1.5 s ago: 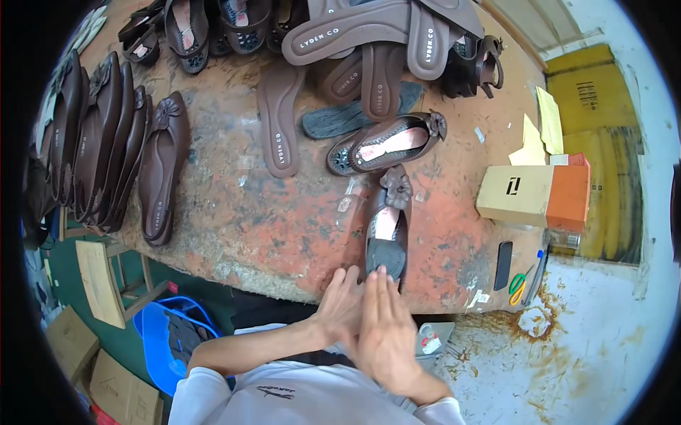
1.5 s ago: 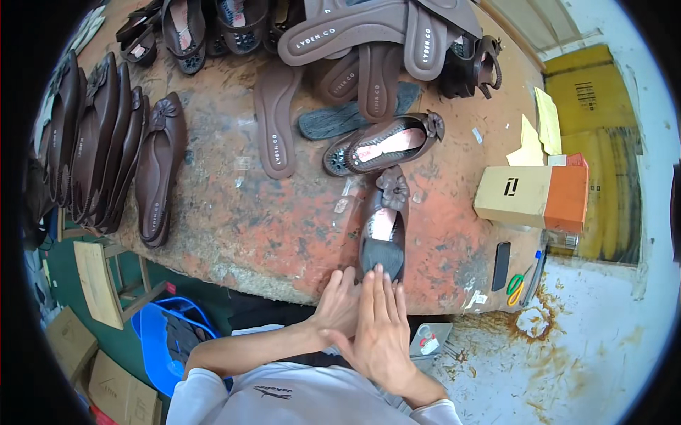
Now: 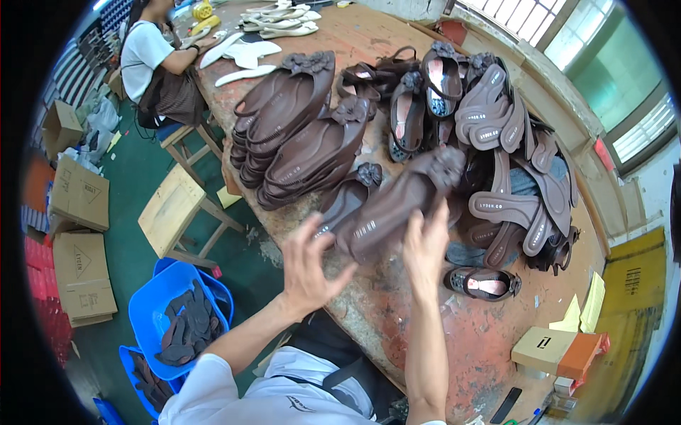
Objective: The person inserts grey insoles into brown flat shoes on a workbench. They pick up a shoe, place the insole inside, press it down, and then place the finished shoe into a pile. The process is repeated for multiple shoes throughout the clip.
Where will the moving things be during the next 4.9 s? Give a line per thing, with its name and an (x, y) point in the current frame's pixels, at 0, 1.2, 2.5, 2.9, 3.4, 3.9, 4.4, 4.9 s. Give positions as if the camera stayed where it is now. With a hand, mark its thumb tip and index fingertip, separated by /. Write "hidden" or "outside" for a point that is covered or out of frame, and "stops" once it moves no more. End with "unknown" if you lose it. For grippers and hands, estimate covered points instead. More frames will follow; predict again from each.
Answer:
brown flat shoe with flower: (402, 204) (344, 197) stops
brown flat shoe with flower: (483, 284) (490, 284) (426, 349) (426, 354) (448, 352) (454, 345) (456, 342) (424, 229)
brown insole with grey underside: (392, 212) (340, 205) stops
brown insole with grey underside: hidden (550, 363) (434, 352) (425, 354) (442, 356) (460, 346) (455, 345) (418, 240)
left hand: (349, 266)/(327, 228) (454, 299)/(480, 265) (389, 337)/(390, 315) (386, 337)/(395, 311) (394, 390)/(409, 374) (406, 389)/(405, 379) (415, 390)/(420, 377) (380, 293)/(384, 271)
right hand: (418, 215)/(441, 196) (595, 354)/(589, 343) (401, 360)/(406, 350) (431, 366)/(460, 356) (433, 357)/(457, 349) (409, 362)/(452, 348) (428, 334)/(455, 333) (435, 248)/(439, 231)

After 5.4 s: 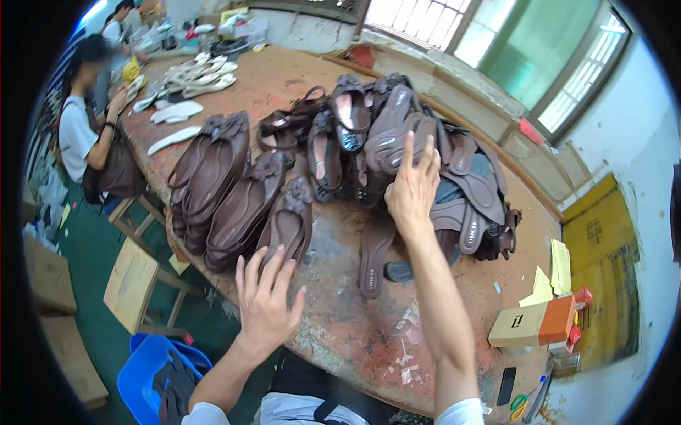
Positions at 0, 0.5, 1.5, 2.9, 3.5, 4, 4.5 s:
brown flat shoe with flower: hidden hidden (503, 230) (388, 361) (386, 362) (394, 364) (427, 366)
brown insole with grey underside: (402, 149) (495, 193) (430, 371) (400, 366) (395, 366) (390, 367) (425, 371)
left hand: (299, 294)/(291, 266) (428, 259)/(420, 231) (476, 238)/(496, 223) (335, 351)/(329, 339) (348, 360)/(342, 341) (350, 365)/(353, 352) (390, 413)/(391, 405)
right hand: (399, 178)/(406, 139) (512, 220)/(527, 195) (442, 381)/(446, 379) (390, 381)/(391, 370) (374, 379)/(376, 368) (396, 374)/(421, 358) (378, 400)/(418, 375)

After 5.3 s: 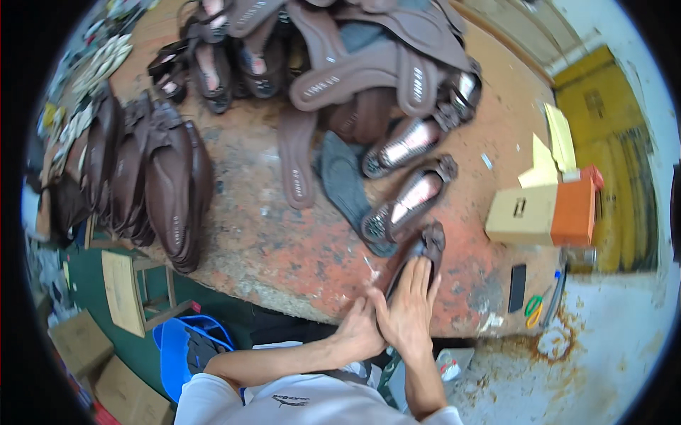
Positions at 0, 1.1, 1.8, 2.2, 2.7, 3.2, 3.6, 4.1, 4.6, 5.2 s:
brown flat shoe with flower: (414, 271) (166, 183) (154, 184) stops
brown flat shoe with flower: (411, 200) (411, 200) (410, 191) (393, 223) (339, 283) (335, 283) (333, 282) (334, 287) (377, 252) (375, 236)
brown insole with grey underside: (411, 279) (166, 201) (155, 200) stops
brown insole with grey underside: hidden outside (475, 225) (495, 308) (371, 282) (322, 277) (315, 274) (317, 282) (364, 269) (375, 241)
left hand: (390, 334)/(389, 313) (209, 241)/(135, 233) (385, 247)/(381, 203) (349, 276)/(365, 260) (258, 286)/(253, 275) (267, 268)/(272, 264) (283, 277)/(275, 262) (288, 279)/(275, 259) (359, 334)/(357, 312) (374, 325)/(371, 308)
right hand: (367, 287)/(413, 262) (195, 175)/(204, 117) (485, 250)/(503, 225) (482, 316)/(501, 317) (377, 306)/(376, 288) (335, 305)/(327, 289) (330, 302)/(323, 286) (357, 291)/(385, 267) (366, 278)/(369, 265) (332, 263)/(372, 225)

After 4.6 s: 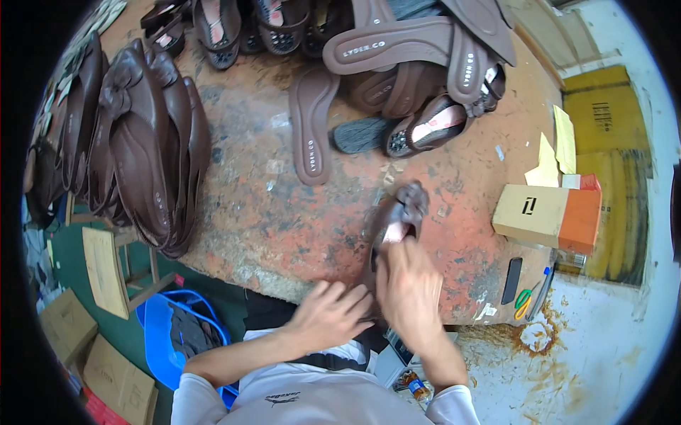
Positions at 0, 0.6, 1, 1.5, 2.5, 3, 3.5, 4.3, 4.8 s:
brown flat shoe with flower: (394, 239) (392, 221) (399, 220) (338, 207) (124, 148) stops
brown flat shoe with flower: (432, 125) (432, 125) (432, 125) (432, 125) (432, 125) (439, 131) (384, 286) (375, 286) (375, 287)
brown insole with grey underside: (389, 260) (399, 229) (401, 235) (330, 241) (122, 169) stops
brown insole with grey underside: outside outside outside outside outside (565, 246) (415, 296) (385, 286) (373, 289)
left hand: (365, 322)/(366, 299) (378, 312)/(376, 294) (389, 310)/(382, 287) (324, 298)/(316, 279) (253, 147)/(237, 106) (410, 162)/(415, 143) (327, 301)/(336, 285) (324, 282)/(309, 261) (323, 284)/(315, 267)
right hand: (381, 266)/(386, 253) (345, 248)/(388, 208) (347, 235)/(395, 197) (368, 223)/(395, 159) outside (602, 240)/(601, 210) (419, 315)/(427, 301) (364, 300)/(364, 290) (388, 292)/(422, 272)

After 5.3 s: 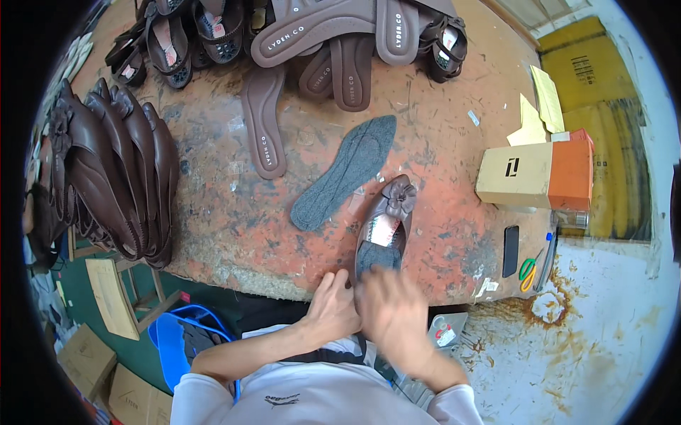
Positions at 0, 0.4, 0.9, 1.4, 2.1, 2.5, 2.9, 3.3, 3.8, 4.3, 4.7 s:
brown flat shoe with flower: (384, 234) (385, 235) (383, 231) (233, 264) (59, 165) (41, 187) stops
brown flat shoe with flower: (447, 50) (447, 50) (447, 50) (447, 50) (447, 50) (447, 50) (447, 50) (447, 50) (447, 50) (470, 73) (365, 279)
grey fabric insole: (345, 173) (345, 173) (345, 173) (345, 173) (345, 173) (345, 173) (386, 146) (406, 130) stops
brown insole with grey underside: (379, 261) (384, 244) (381, 243) (241, 281) (63, 180) (44, 199) stops
brown insole with grey underside: outside outside outside outside outside outside outside outside (531, 222) (466, 254) (447, 299)
left hand: (362, 311)/(366, 290) (369, 305)/(362, 292) (381, 298)/(371, 290) (272, 319)/(266, 306) (115, 212)/(93, 189) (168, 219)/(148, 192) (312, 28)/(277, 15) (259, 7)/(255, 0) (456, 119)/(451, 111) (459, 121)/(458, 94) (300, 290)/(315, 273)
right hand: (358, 302)/(368, 272) (333, 299)/(379, 247) (346, 231)/(386, 209) (318, 211)/(325, 114) (78, 176)/(92, 100) (406, 124)/(401, 111) (371, 194)/(384, 150) (308, 46)/(314, 5) (511, 223)/(520, 214) (462, 258)/(467, 249) (437, 313)/(457, 298)

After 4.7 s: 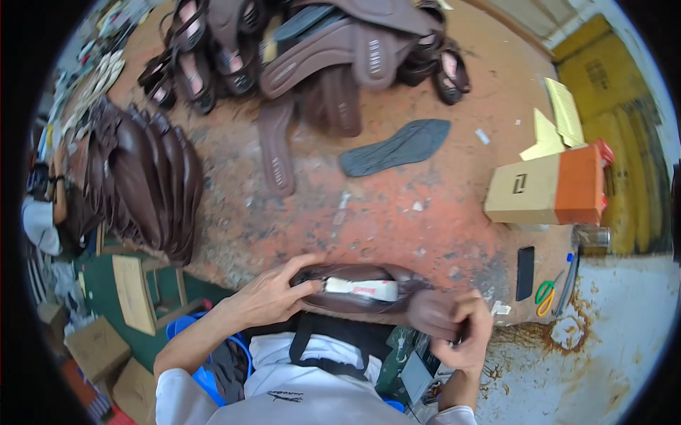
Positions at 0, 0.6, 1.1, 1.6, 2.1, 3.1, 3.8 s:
brown flat shoe with flower: (362, 292) (353, 286) (354, 287) (363, 291) (392, 242) (299, 242) (185, 163)
brown insole with grey underside: (436, 316) (366, 287) (356, 291) (364, 294) (392, 250) (315, 248) hidden
left hand: (302, 299)/(316, 284) (293, 273)/(290, 264) (314, 280)/(302, 259) (328, 312)/(331, 297) (379, 324)/(375, 312) (324, 309)/(317, 287) (226, 151)/(219, 140)
right hand: (434, 332)/(455, 317) (349, 306)/(348, 293) (365, 302)/(397, 276) (386, 278)/(403, 262) (348, 282)/(392, 234) (326, 289)/(321, 236) outside

